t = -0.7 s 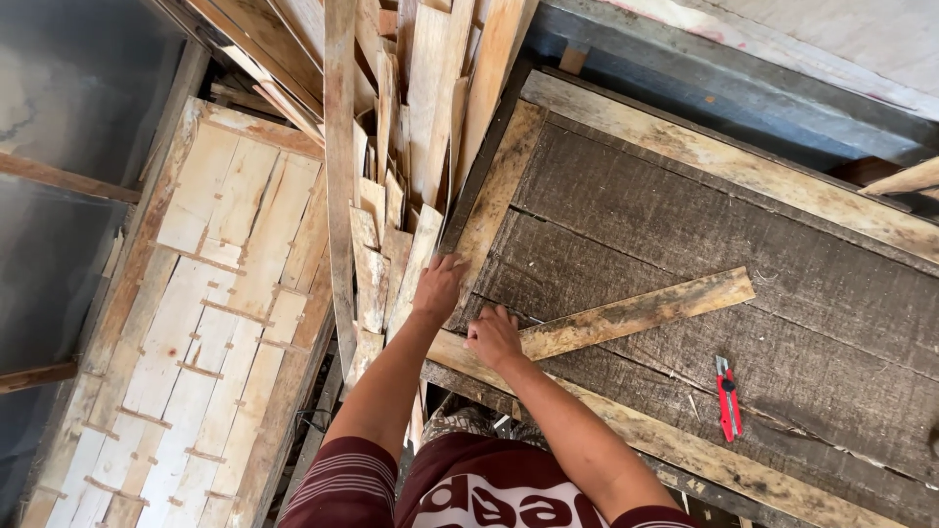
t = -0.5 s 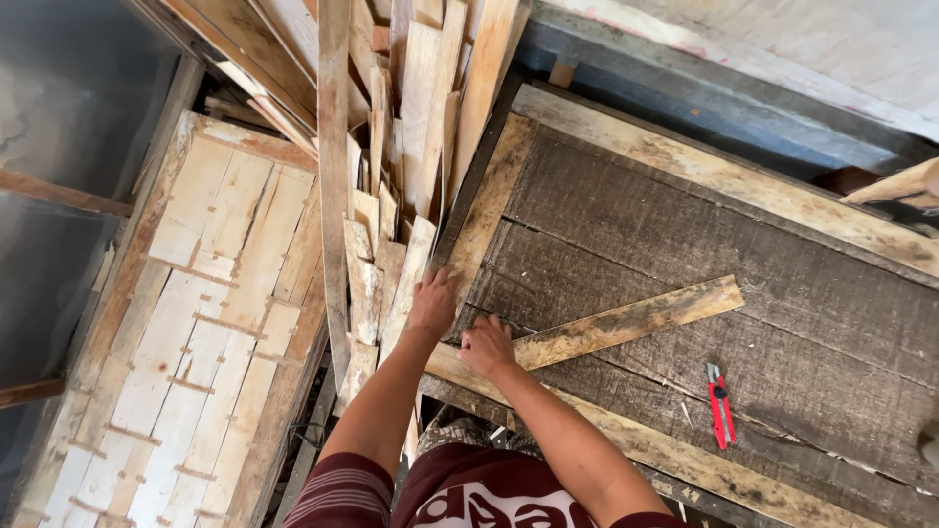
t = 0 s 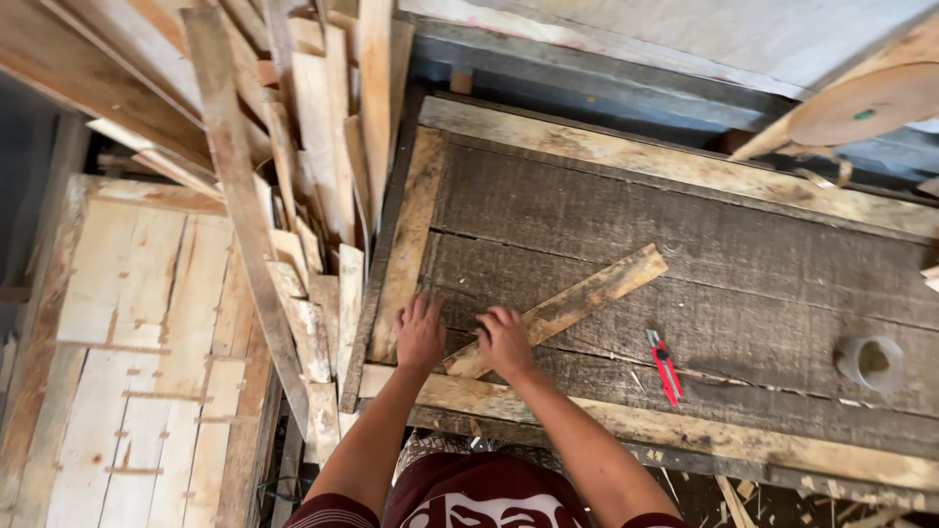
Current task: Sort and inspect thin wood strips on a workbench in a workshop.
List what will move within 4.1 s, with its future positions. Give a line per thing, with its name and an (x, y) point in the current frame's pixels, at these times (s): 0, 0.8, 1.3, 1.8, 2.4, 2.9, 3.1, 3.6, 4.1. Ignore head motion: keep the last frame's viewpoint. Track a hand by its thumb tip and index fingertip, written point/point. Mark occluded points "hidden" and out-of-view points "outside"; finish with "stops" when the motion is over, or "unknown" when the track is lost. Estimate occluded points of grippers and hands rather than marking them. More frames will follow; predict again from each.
mottled thin wood strip: (558, 311) (575, 323) (641, 351) (631, 343) (663, 384) (756, 411) (807, 416) (866, 424) (884, 426)
red utility knife: (665, 368) (665, 368) (655, 366) (646, 363) (641, 344) stops
left hand: (439, 322)/(436, 297) (517, 352)/(515, 341) (584, 369)/(588, 353) (575, 375)/(577, 363) (596, 395)/(603, 385) (692, 414)/(702, 390) (740, 432)/(752, 386) (774, 433)/(769, 387) (786, 403)/(777, 389)
right hand: (479, 329)/(480, 316) (567, 337)/(568, 323) (620, 368)/(627, 329) (657, 387)/(665, 365) (661, 404)/(680, 373) (724, 428)/(737, 384) (766, 431)/(779, 391) (827, 441)/(840, 398) (853, 443)/(864, 403)

